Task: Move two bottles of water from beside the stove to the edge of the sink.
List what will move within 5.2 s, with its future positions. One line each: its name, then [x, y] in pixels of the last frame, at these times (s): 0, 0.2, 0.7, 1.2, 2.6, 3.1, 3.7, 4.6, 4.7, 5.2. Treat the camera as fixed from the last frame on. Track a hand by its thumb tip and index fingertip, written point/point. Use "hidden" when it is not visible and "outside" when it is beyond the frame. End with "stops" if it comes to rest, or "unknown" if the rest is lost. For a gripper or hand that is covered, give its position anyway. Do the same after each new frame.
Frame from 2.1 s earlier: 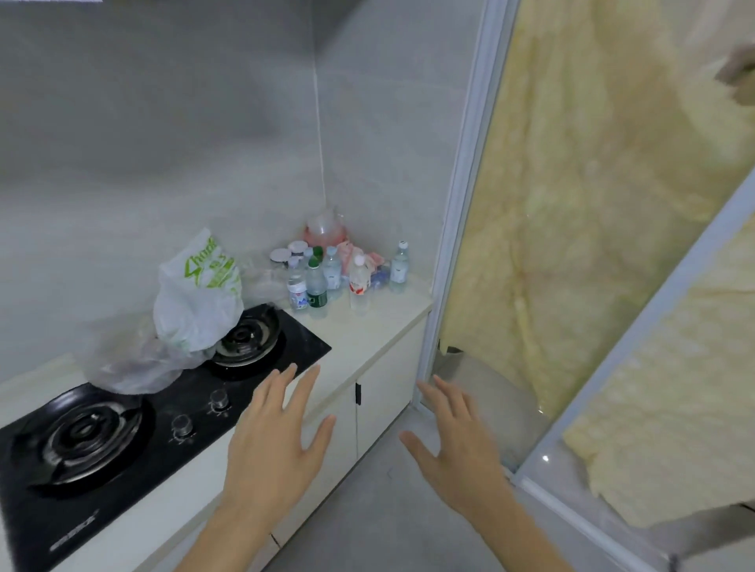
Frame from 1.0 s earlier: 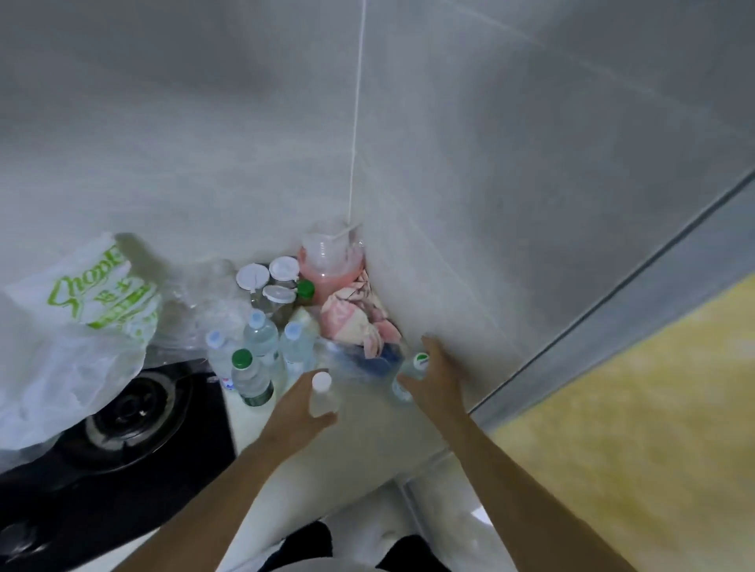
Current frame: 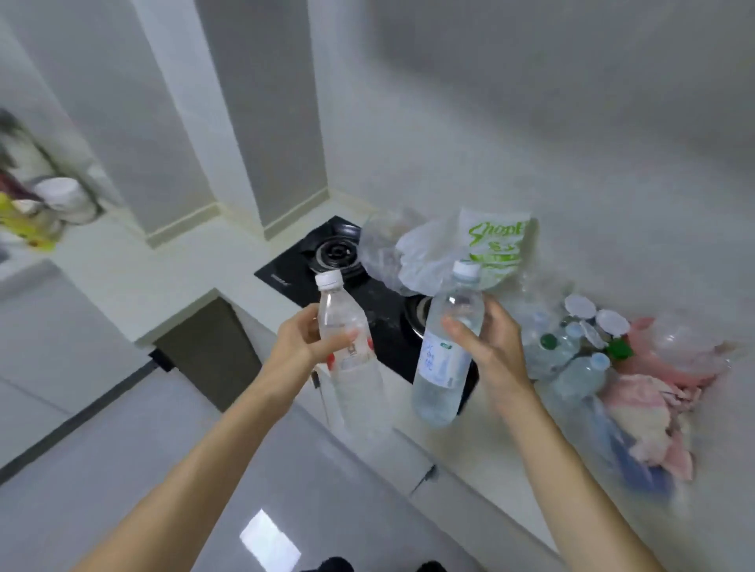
white-capped water bottle with red and white label: [350, 354] [160, 359] outside outside outside outside outside outside outside outside
pale blue water bottle with white and green cap: [448, 346] [270, 311] outside outside outside outside outside outside outside outside
left hand: [357, 332]/[349, 316] [150, 310]/[167, 313] outside outside unknown
right hand: [444, 318]/[452, 302] [252, 274]/[253, 260] outside outside outside outside outside outside outside outside

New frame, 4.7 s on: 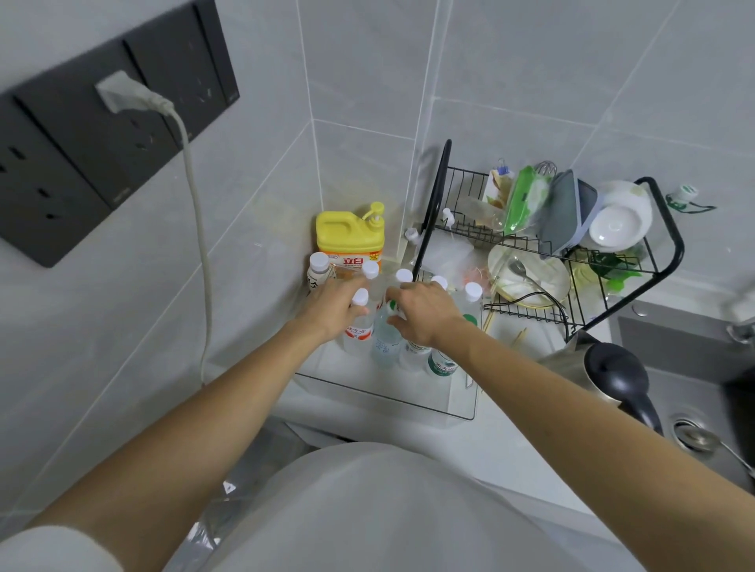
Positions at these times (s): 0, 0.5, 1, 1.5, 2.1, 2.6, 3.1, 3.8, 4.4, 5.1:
left hand: [365, 308]/[364, 290] [362, 311]/[363, 287] [395, 269]/[380, 237] [696, 367]/[718, 301] unknown
right hand: [391, 315]/[395, 300] [394, 318]/[394, 301] [436, 299]/[447, 265] [706, 392]/outside unknown

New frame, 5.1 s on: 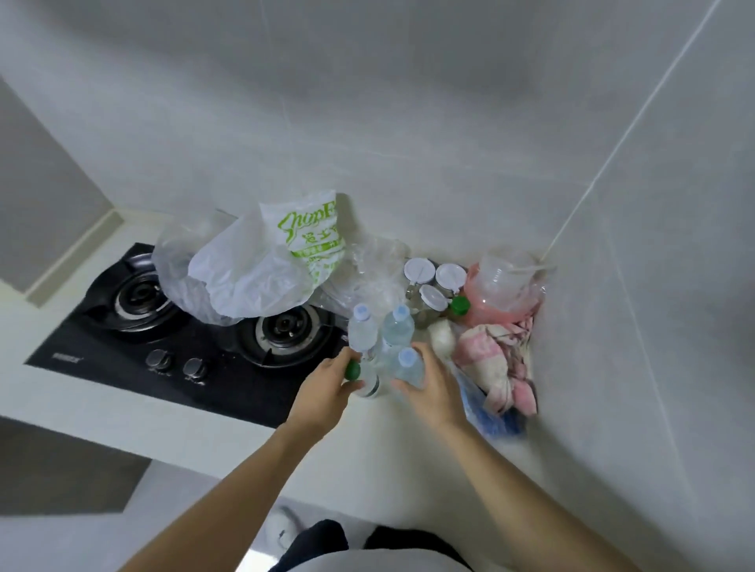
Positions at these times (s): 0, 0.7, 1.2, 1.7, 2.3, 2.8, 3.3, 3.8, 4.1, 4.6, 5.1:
green-capped water bottle with green label: [362, 377] outside hidden hidden hidden hidden hidden hidden hidden hidden hidden
blue-capped water bottle with pale blue label: [405, 369] [64, 424] outside hidden hidden hidden hidden hidden hidden hidden hidden
left hand: [359, 382]/[359, 362] outside unknown
right hand: [392, 383]/[408, 355] outside unknown

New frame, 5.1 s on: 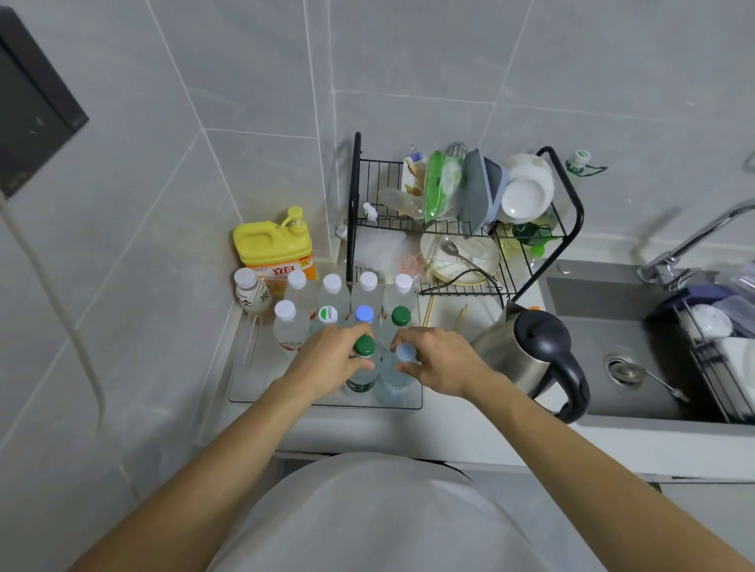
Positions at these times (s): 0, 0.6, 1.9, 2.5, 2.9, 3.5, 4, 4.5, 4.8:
left hand: [371, 363]/[360, 348] [371, 362]/[367, 348] [372, 369]/[375, 331] [543, 361]/[555, 301] outside unknown
right hand: [397, 363]/[396, 346] [395, 365]/[403, 348] [394, 366]/[402, 342] [561, 376]/[610, 332] outside unknown

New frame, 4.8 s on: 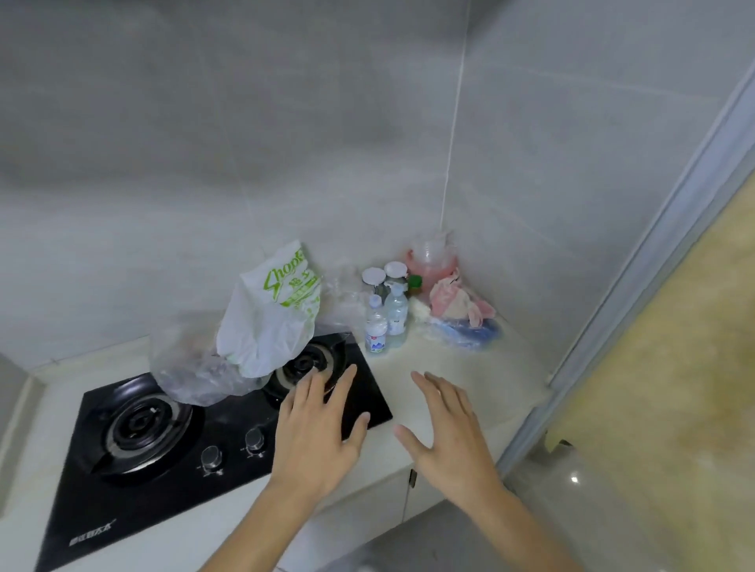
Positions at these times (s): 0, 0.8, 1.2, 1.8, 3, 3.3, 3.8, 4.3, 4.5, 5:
water bottle with colorful mountain label: [375, 326] [378, 322] [378, 324] [300, 374] hidden hidden hidden hidden hidden hidden
blue-capped water bottle with pale blue label: [395, 315] [396, 307] [401, 309] [329, 313] hidden hidden hidden hidden hidden hidden
left hand: [363, 413]/[348, 369] [387, 326]/[372, 306] [392, 326]/[377, 314] [286, 331]/[266, 331] unknown
right hand: [397, 424]/[415, 369] [396, 321]/[391, 304] [398, 322]/[393, 305] [300, 297]/[279, 299] unknown

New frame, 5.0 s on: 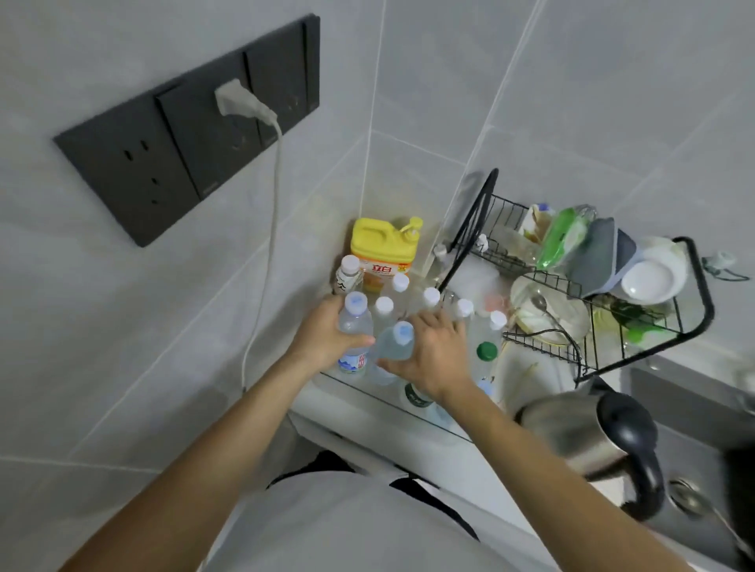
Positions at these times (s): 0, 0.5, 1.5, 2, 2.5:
water bottle with colorful mountain label: [354, 334] [364, 356] [368, 360] stops
blue-capped water bottle with pale blue label: [393, 351] [392, 370] stops
left hand: [377, 341]/[363, 314] [372, 371]/[375, 341] [373, 352]/[368, 341] [373, 352]/[369, 340] [377, 347]/[377, 329]
right hand: [377, 364]/[405, 334] [393, 396]/[411, 352] [398, 361]/[408, 346] stops

